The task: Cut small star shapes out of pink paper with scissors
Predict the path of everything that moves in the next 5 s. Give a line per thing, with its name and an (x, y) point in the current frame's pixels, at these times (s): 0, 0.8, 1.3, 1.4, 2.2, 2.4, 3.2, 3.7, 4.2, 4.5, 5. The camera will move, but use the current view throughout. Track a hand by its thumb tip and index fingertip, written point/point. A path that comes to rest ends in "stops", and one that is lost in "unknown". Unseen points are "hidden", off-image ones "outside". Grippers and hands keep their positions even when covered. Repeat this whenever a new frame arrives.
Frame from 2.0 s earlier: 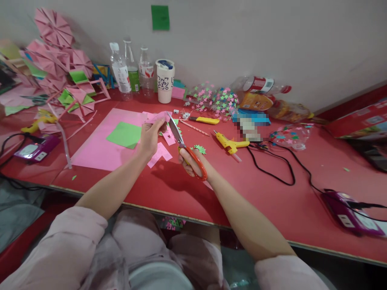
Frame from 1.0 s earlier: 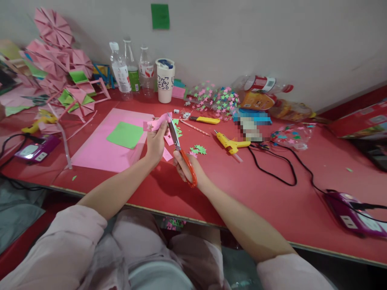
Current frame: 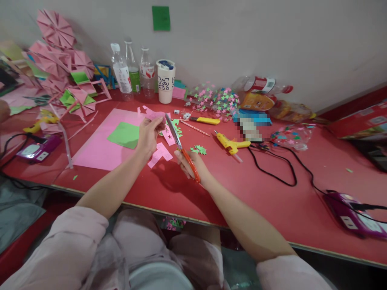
pink paper strip with cutouts: (151, 114) (155, 102) (159, 103) (161, 103) (163, 103) (164, 103) (164, 104) (164, 104) (157, 105) (155, 109) (155, 111)

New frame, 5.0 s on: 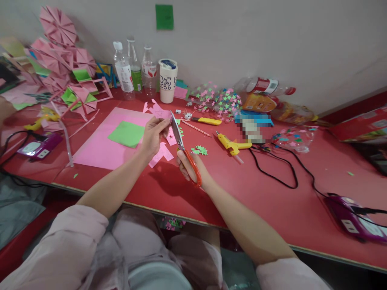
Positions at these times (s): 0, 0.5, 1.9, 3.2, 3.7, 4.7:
pink paper strip with cutouts: (157, 110) (156, 109) (174, 107) stops
left hand: (169, 118)/(164, 125) (168, 117)/(164, 125) (161, 114)/(161, 121) stops

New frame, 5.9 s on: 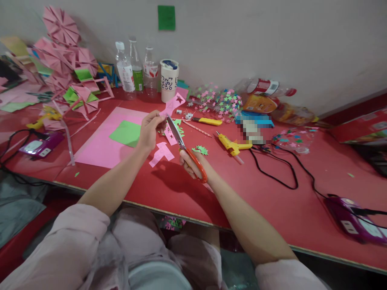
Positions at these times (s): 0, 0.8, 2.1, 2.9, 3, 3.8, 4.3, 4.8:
pink paper strip with cutouts: (174, 103) (173, 102) (176, 102) (169, 117) (169, 118) (171, 122) stops

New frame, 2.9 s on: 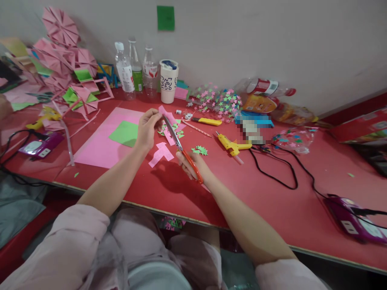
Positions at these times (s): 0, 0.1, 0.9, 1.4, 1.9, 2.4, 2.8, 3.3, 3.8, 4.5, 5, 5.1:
pink paper strip with cutouts: (169, 118) (169, 118) (171, 123) (172, 124) (172, 124) (172, 124) (173, 125) (182, 120) (183, 119) (181, 116) (182, 120) (180, 124)
left hand: (162, 113)/(160, 119) (161, 113)/(159, 120) (162, 118)/(161, 123) (163, 119)/(162, 124) (164, 119)/(163, 123) (164, 119)/(162, 123) (162, 117)/(162, 122) (166, 119)/(163, 122) (166, 120)/(163, 124) (167, 120)/(164, 125) (165, 119)/(163, 123) (163, 118)/(162, 121)

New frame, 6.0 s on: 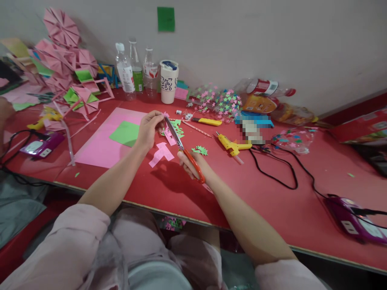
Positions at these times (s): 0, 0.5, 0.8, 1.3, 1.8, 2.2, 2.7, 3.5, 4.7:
red-handled scissors: (183, 148) (183, 148) (184, 148) (184, 148) (184, 148) (184, 148) (184, 148) (183, 148) (215, 132)
small pink paper star: (165, 115) (165, 115) (165, 115) (166, 116) (165, 115) (165, 115) (169, 115) (169, 116) (185, 138)
left hand: (163, 116)/(163, 120) (163, 116)/(162, 119) (162, 116)/(162, 120) (163, 118)/(162, 122) (163, 118)/(162, 121) (162, 118)/(162, 121) (165, 119)/(164, 121) (167, 120)/(165, 122) (184, 139)/(180, 143)
right hand: (173, 152)/(182, 163) (175, 151)/(183, 164) (175, 151)/(185, 164) (176, 150)/(185, 163) (175, 150)/(186, 164) (175, 151)/(185, 163) (176, 150)/(183, 163) (176, 150)/(182, 164) (197, 140)/(203, 147)

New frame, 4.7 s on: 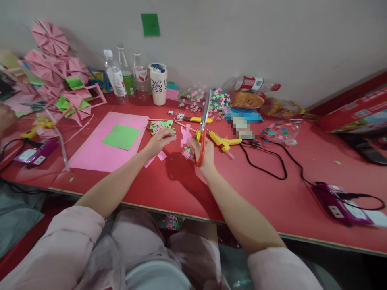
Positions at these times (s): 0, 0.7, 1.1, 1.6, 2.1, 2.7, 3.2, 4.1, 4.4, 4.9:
red-handled scissors: (203, 129) (200, 131) (191, 134) (176, 144) stops
pink paper strip with cutouts: (186, 135) (183, 136) (171, 129) (150, 111) (149, 110) (154, 113) (156, 113) stops
small pink paper star: (175, 137) (185, 154) (185, 154) hidden hidden hidden hidden hidden hidden hidden
left hand: (176, 138)/(172, 142) (176, 148)/(179, 143) (172, 131)/(171, 134) (154, 115)/(151, 119) (153, 114)/(150, 120) (153, 117)/(152, 121) (155, 117)/(152, 123) (160, 120)/(155, 125) stops
right hand: (187, 138)/(193, 144) (184, 137)/(190, 143) (180, 138)/(187, 148) (167, 151)/(181, 159) (169, 149)/(182, 156) (167, 152)/(179, 158) (169, 148)/(176, 158) stops

